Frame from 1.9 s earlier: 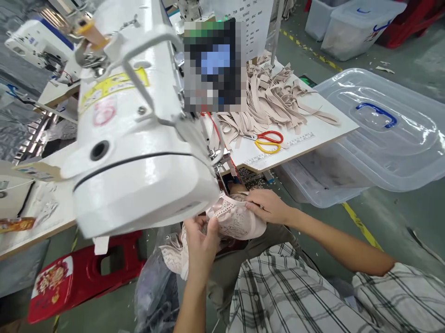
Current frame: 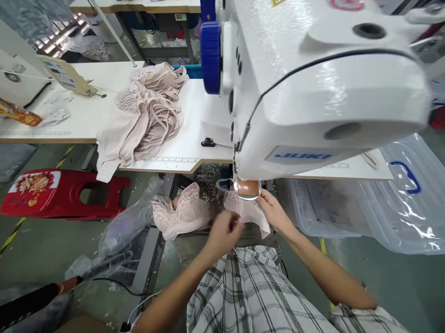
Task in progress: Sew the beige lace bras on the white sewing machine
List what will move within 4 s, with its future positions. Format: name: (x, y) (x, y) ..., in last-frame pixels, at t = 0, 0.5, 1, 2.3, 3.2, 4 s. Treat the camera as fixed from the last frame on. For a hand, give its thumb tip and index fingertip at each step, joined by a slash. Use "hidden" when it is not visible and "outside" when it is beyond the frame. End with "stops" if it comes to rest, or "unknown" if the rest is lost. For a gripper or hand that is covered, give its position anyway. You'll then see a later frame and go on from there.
beige lace bra: (243, 209) (238, 209) (224, 206) (232, 209) (235, 211) (235, 210)
left hand: (245, 227)/(242, 219) (237, 216)/(249, 213) (241, 224)/(236, 238) (242, 212)/(239, 204) (243, 222)/(243, 223) (245, 219)/(243, 223)
right hand: (251, 194)/(248, 198) (239, 206)/(242, 211) (241, 227)/(241, 217) (243, 209)/(245, 215) (249, 219)/(251, 222) (246, 219)/(248, 221)

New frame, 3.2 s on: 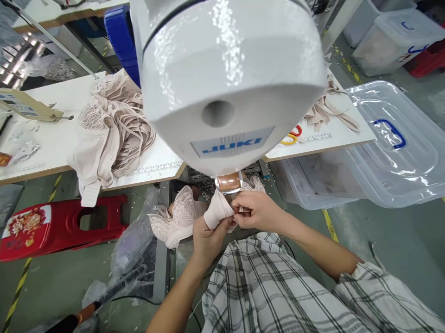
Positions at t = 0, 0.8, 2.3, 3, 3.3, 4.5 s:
beige lace bra: (221, 208) (221, 208) (229, 205) (227, 201) (232, 211) (220, 192)
left hand: (230, 218)/(231, 219) (231, 214)/(231, 219) (238, 211)/(240, 214) (236, 201)/(231, 203) (179, 223)/(205, 190) (232, 201)/(232, 181)
right hand: (236, 214)/(238, 216) (233, 214)/(236, 216) (243, 210)/(242, 208) (240, 204)/(241, 207) (243, 213)/(237, 208) (239, 175)/(235, 180)

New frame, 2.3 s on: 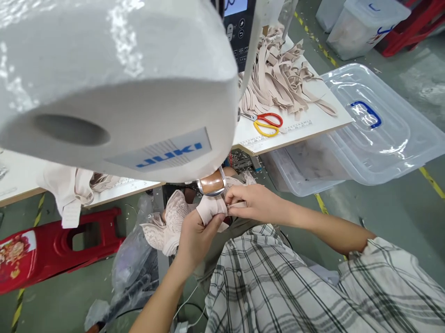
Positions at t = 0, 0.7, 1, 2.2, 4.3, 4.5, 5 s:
beige lace bra: (214, 208) (211, 204) (213, 215) (203, 196) (224, 189) (220, 193) (212, 190)
left hand: (223, 213)/(226, 215) (219, 203)/(216, 205) (161, 236)/(189, 196) (217, 203)/(214, 183) (218, 196)/(209, 175) (216, 196)/(207, 176) (216, 198)/(197, 176)
right hand: (230, 210)/(228, 209) (225, 205)/(226, 208) (223, 216)/(219, 212) (219, 177)/(216, 181) (210, 153)/(205, 149) (208, 153)/(204, 147) (222, 159)/(221, 155)

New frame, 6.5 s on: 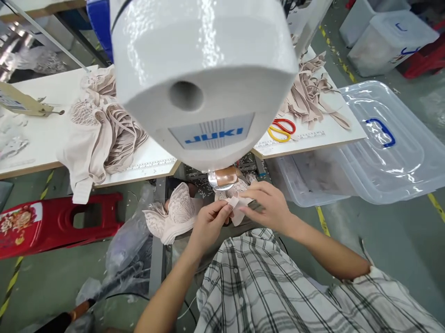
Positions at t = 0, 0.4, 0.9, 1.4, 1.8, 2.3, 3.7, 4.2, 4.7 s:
beige lace bra: (235, 202) (231, 203) (236, 201) (217, 201) (217, 199) (217, 204) (217, 209) (241, 206) (217, 196)
red and yellow scissors: (280, 130) (280, 130) (280, 130) (285, 155) (249, 208) (252, 213) (283, 117) stops
left hand: (233, 204)/(231, 219) (229, 206)/(231, 217) (233, 198)/(226, 213) (216, 194)/(219, 201) (220, 194)/(220, 204) (209, 196)/(209, 208) (224, 201)/(226, 211) unknown
right hand: (240, 205)/(236, 196) (234, 206)/(234, 204) (247, 179)/(242, 181) (279, 157)/(278, 152) (253, 215)/(247, 204) (257, 219)/(249, 206) (238, 199)/(229, 193) (246, 185)/(245, 187) (234, 177)/(234, 175)

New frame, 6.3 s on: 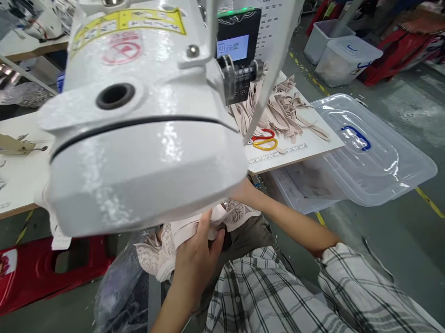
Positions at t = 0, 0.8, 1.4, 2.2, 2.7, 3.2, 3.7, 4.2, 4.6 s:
beige lace bra: (212, 218) (202, 216) (202, 214) (239, 226) (254, 197) (227, 208) (226, 200) (233, 199) (233, 199)
beige lace bra: (156, 254) (156, 254) (156, 254) (156, 254) (156, 254) (158, 256) (159, 257) (160, 259) (142, 275)
left hand: (218, 228)/(207, 202) (219, 227)/(209, 202) (223, 230)/(193, 204) unknown
right hand: (211, 178)/(207, 176) (229, 190)/(228, 190) (226, 209)/(230, 199) (260, 235)/(250, 236) (333, 172)/(321, 176) (246, 227)/(237, 209) (238, 217)/(232, 202) (213, 239)/(208, 232) (198, 265)/(191, 248)

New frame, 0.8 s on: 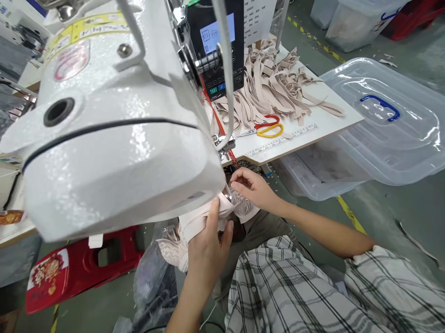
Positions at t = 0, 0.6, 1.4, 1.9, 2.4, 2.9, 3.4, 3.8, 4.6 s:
beige lace bra: (212, 211) (212, 209) (249, 218) (263, 187) (238, 201) (235, 193) (243, 192) stops
beige lace bra: (172, 248) (172, 248) (172, 248) (172, 248) (174, 250) (176, 252) (177, 253) (161, 269) (279, 234)
left hand: (226, 221)/(214, 198) (230, 223)/(199, 201) unknown
right hand: (232, 184)/(232, 184) (230, 203)/(233, 192) (264, 226)/(257, 227) (345, 152)/(333, 157) (257, 218)/(246, 201) (247, 209)/(240, 195) (225, 232)/(220, 225) (213, 257)/(205, 242) (265, 92)/(264, 92)

